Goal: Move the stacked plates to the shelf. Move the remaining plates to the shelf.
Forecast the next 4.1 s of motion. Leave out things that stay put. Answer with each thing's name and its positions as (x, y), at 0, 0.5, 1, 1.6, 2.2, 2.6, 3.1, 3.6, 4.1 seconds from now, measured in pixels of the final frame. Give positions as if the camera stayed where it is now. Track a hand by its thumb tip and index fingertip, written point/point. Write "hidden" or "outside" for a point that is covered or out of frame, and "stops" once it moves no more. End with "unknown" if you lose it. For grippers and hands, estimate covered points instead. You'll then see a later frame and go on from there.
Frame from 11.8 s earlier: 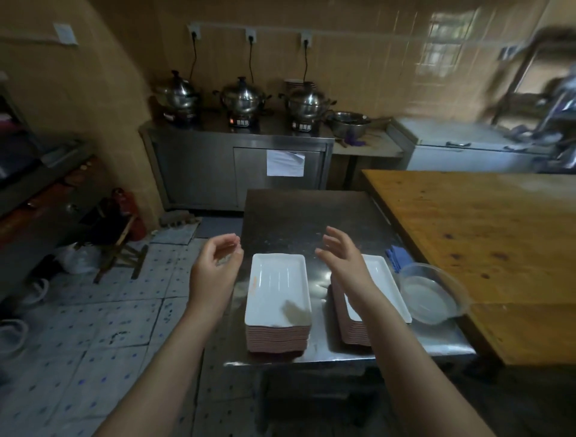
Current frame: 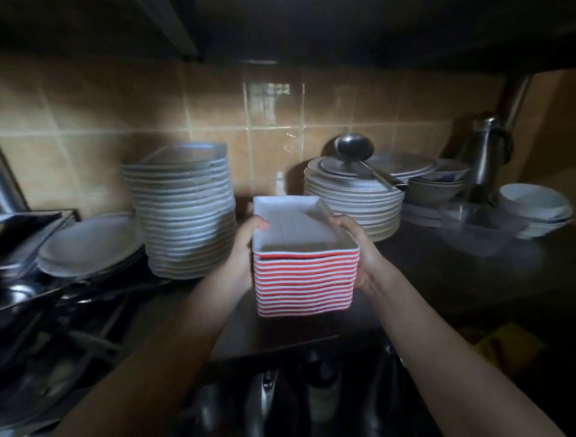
stack of red-and-white rectangular plates: (303, 256) (297, 232) (294, 217) (295, 220) (287, 211) (284, 201) (284, 200) (306, 197) (306, 197)

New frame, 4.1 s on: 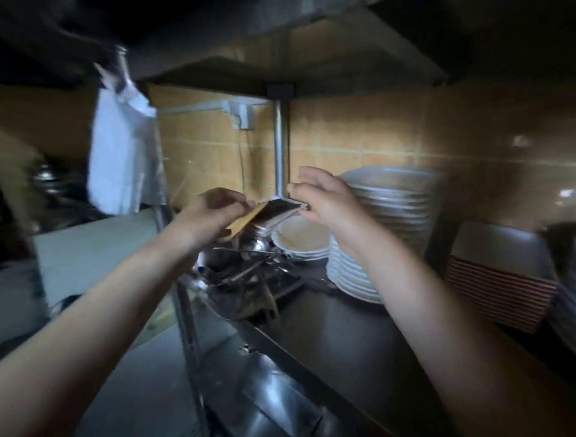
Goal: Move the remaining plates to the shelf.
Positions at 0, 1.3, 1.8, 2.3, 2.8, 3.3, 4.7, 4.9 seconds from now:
left hand: (252, 203)/(250, 204) outside outside outside outside outside outside outside
right hand: (288, 184)/(296, 168) outside outside outside outside outside outside outside

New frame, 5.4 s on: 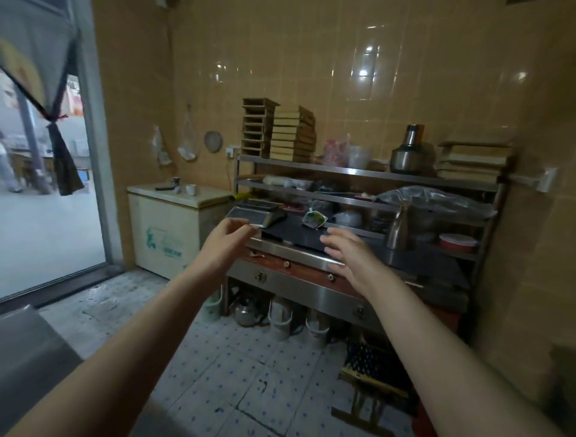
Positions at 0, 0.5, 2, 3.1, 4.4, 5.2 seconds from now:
left hand: (255, 226)/(255, 222) (240, 193)/(236, 193) (71, 164)/(65, 164) outside outside outside
right hand: (319, 238)/(323, 229) (272, 197)/(274, 193) (88, 166)/(84, 164) outside outside outside

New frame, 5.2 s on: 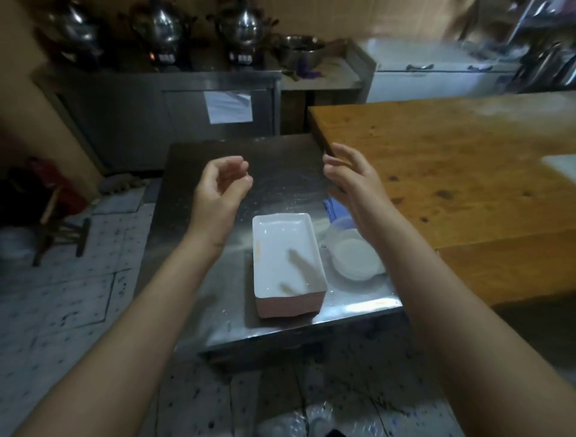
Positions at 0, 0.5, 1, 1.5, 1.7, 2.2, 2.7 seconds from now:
stack of red-and-white rectangular plates: (288, 264) (288, 264) (284, 263) (284, 265) (284, 266) (282, 267) (261, 221)
left hand: (245, 177)/(243, 160) (250, 231)/(245, 218) (263, 260)/(253, 240) (266, 263)/(259, 247) (265, 266)/(259, 253) (264, 271)/(262, 253) (236, 217)/(236, 184)
right hand: (323, 166)/(327, 144) (310, 225)/(312, 209) (302, 257)/(305, 232) (302, 263)/(299, 242) (301, 264)/(301, 242) (303, 262)/(296, 236) (275, 204)/(274, 175)

